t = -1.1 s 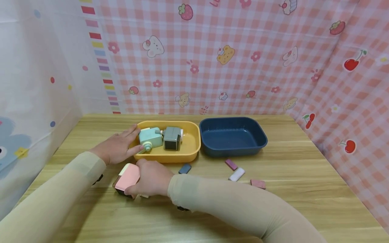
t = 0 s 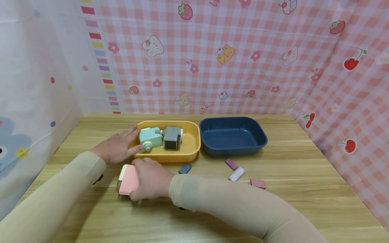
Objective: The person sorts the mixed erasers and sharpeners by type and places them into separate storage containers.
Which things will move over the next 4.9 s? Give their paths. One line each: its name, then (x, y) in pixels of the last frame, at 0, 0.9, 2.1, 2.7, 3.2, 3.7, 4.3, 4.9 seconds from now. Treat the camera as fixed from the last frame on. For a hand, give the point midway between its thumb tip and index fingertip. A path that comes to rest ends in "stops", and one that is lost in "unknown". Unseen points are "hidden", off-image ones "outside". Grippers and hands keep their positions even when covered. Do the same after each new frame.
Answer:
pink and cream pencil sharpener: (128, 180) (131, 180) (151, 143) (165, 134) (172, 134) (174, 137) (175, 139) (176, 140)
right hand: (134, 177) (132, 172) (155, 135) (168, 125) (173, 125) (176, 128) (176, 131) (176, 132)

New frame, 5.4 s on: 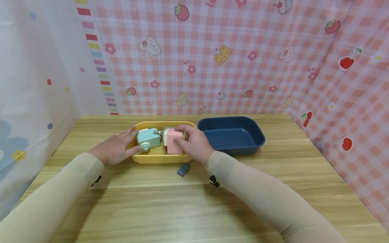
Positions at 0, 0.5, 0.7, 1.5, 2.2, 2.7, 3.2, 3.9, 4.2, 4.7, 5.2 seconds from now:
right hand: (174, 133) (174, 135) (174, 135) (173, 135) (178, 131) (195, 122) (231, 121) (247, 131) stops

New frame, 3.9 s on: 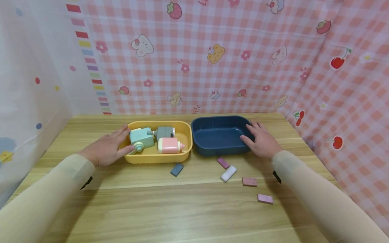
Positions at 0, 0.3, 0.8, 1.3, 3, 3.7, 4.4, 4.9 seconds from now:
dark blue eraser: (177, 169) (177, 169) (177, 169) (177, 169) (178, 172) (175, 176) (185, 172) (190, 158)
left hand: (135, 137) (135, 137) (136, 139) (150, 148) (176, 173) (176, 176) (187, 171) (191, 158)

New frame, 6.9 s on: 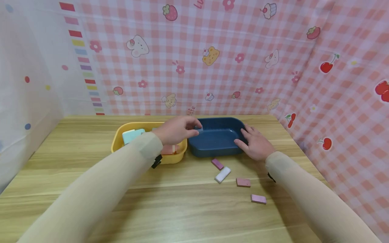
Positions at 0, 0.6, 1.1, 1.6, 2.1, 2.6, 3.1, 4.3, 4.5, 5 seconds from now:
dark blue eraser: (198, 130) (207, 128) (211, 131) (211, 131) (202, 146) stops
left hand: (200, 130) (208, 129) (211, 131) (211, 131) (211, 128) (215, 127) (221, 136) (223, 176) (223, 176) (223, 173)

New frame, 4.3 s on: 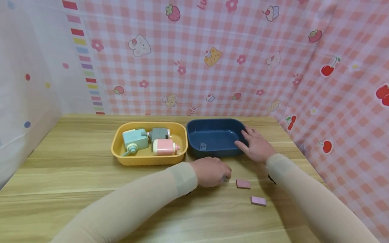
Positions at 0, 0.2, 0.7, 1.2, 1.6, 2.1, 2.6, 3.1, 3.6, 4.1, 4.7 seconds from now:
white eraser: (225, 179) (225, 179) (224, 178) (223, 178) (222, 178) (223, 179) (223, 179) (223, 179) (224, 180) (226, 178) (232, 174)
left hand: (223, 177) (223, 178) (223, 174) (222, 175) (221, 174) (222, 176) (222, 177) (222, 177) (223, 177) (226, 176) (230, 172)

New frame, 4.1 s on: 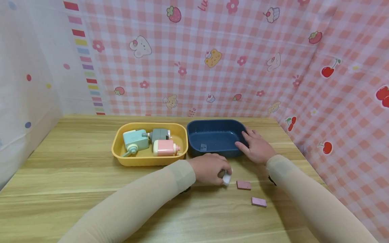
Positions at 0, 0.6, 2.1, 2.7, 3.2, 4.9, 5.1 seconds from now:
white eraser: (226, 179) (232, 175) (233, 150) (227, 141) (221, 136) (211, 132) (211, 132)
left hand: (226, 176) (230, 173) (230, 149) (224, 141) (219, 135) (210, 132) (210, 132)

